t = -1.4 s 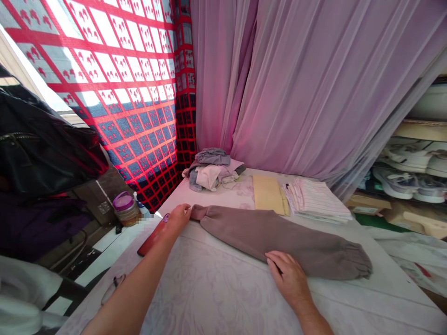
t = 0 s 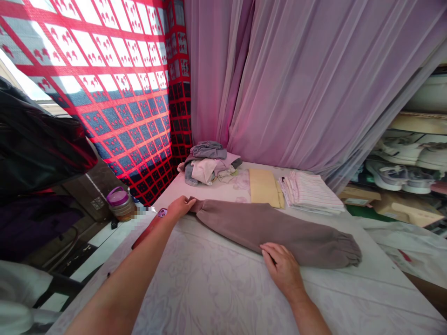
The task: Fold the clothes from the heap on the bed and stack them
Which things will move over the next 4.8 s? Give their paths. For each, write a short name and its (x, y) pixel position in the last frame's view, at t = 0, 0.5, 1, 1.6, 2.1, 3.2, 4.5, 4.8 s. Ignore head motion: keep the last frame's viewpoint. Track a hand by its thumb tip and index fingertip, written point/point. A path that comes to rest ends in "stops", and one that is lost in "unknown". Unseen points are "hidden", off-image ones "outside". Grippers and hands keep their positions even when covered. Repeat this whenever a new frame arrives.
left hand: (195, 200)/(188, 204) (190, 205)/(191, 198) (216, 215)/(211, 202) (209, 213)/(202, 201) (210, 209)/(205, 203) (195, 197)/(191, 204) (196, 204)/(188, 208) (196, 201)/(189, 202)

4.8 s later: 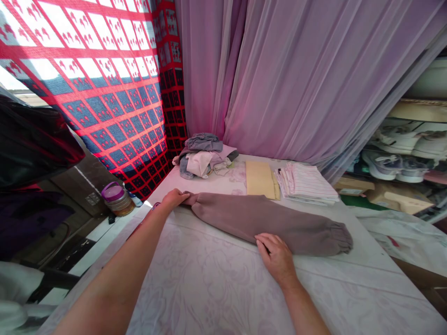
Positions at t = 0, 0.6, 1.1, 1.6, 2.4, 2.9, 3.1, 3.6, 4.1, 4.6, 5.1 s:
brown sweatpants: (260, 220) (256, 219) (250, 218) (250, 217) stops
left hand: (191, 195)/(184, 196) (185, 198)/(183, 196) (182, 199)/(183, 195) (184, 199)/(185, 196) (178, 196)/(177, 188) (203, 211)/(202, 205) (204, 212)/(204, 205) (211, 219)/(212, 210) (212, 220)/(214, 210) stops
right hand: (259, 240)/(254, 237) (241, 251)/(239, 234) (222, 249)/(223, 231) (212, 212)/(213, 198) (194, 220)/(198, 207) (234, 208)/(231, 204) (264, 199)/(263, 195) (262, 194)/(264, 198) (258, 202)/(260, 195) (288, 220)/(287, 210) (353, 259)/(349, 255)

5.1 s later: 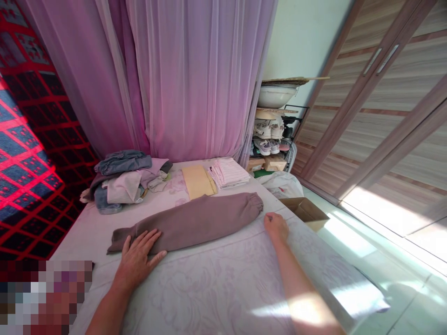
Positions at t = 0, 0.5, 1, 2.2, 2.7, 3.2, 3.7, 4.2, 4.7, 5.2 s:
brown sweatpants: (198, 221) (198, 221) (200, 218) (199, 220) (199, 219) (200, 219) (203, 221) (206, 222) (209, 220) (209, 220)
red smartphone: (63, 300) (63, 300) (63, 300) (63, 300) (63, 300) (63, 300) (63, 300) (63, 300) (63, 300) (50, 319)
left hand: (162, 250)/(160, 233) (160, 250)/(159, 234) (197, 246)/(200, 229) (229, 232)/(228, 221) (231, 236)/(226, 221) (230, 237)/(226, 223) (169, 236)/(164, 225) (171, 237)/(165, 226) (115, 265)/(104, 254) (81, 292)/(63, 285)
right hand: (267, 215)/(266, 213) (259, 217)/(257, 219) (260, 217)/(259, 218) (254, 211)/(254, 216) (257, 212)/(259, 210) (237, 223)/(235, 213) (241, 220)/(238, 216) (227, 219)/(226, 210) (230, 221)/(229, 214) (231, 221)/(230, 215)

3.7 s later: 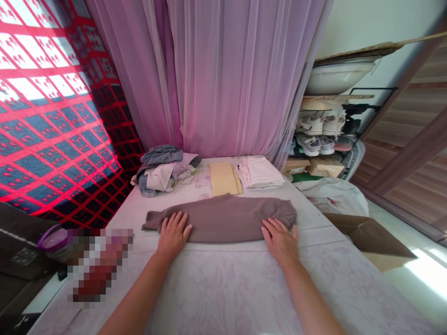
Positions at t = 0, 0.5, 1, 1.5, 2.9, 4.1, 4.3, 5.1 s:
red smartphone: (105, 266) (105, 266) (105, 266) (102, 264) (113, 243) (106, 258) stops
left hand: (188, 226)/(186, 214) (191, 227)/(187, 216) (145, 238)/(139, 228) (122, 252)/(113, 243) (129, 236)/(123, 232) (154, 217)/(150, 216) (156, 215)/(151, 216) (149, 218)/(151, 210)
right hand: (264, 227)/(262, 222) (248, 223)/(248, 213) (251, 225)/(252, 217) stops

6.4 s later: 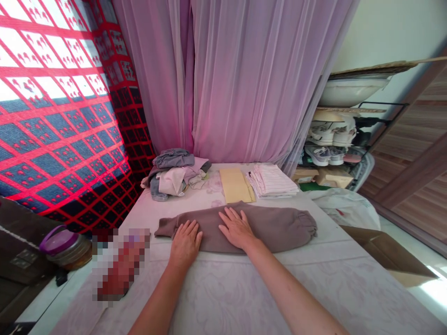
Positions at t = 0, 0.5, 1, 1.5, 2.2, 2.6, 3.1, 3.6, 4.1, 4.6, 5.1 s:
left hand: (200, 232)/(201, 223) (196, 239)/(198, 228) (196, 239)/(196, 228) (195, 238)/(194, 227) stops
right hand: (219, 225)/(218, 214) (206, 221)/(204, 217) (181, 217)/(183, 218) (180, 212)/(184, 214) (209, 216)/(209, 207) (234, 216)/(236, 208) (322, 232)/(320, 230) (308, 229)/(313, 224) (287, 228)/(283, 220) (266, 237)/(263, 223) (246, 251)/(241, 236)

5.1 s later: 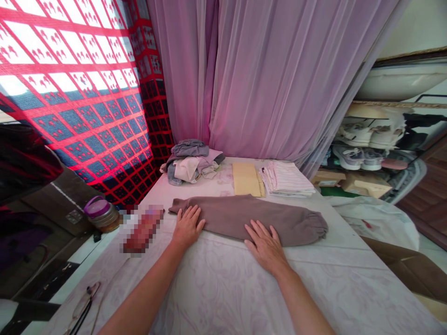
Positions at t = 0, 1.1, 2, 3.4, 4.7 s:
brown sweatpants: (245, 219) (247, 218) (275, 225) (270, 217) (272, 223)
left hand: (202, 220)/(201, 210) (184, 200)/(178, 199) (252, 197)/(250, 192) (247, 246)/(250, 227) (253, 218)/(249, 205)

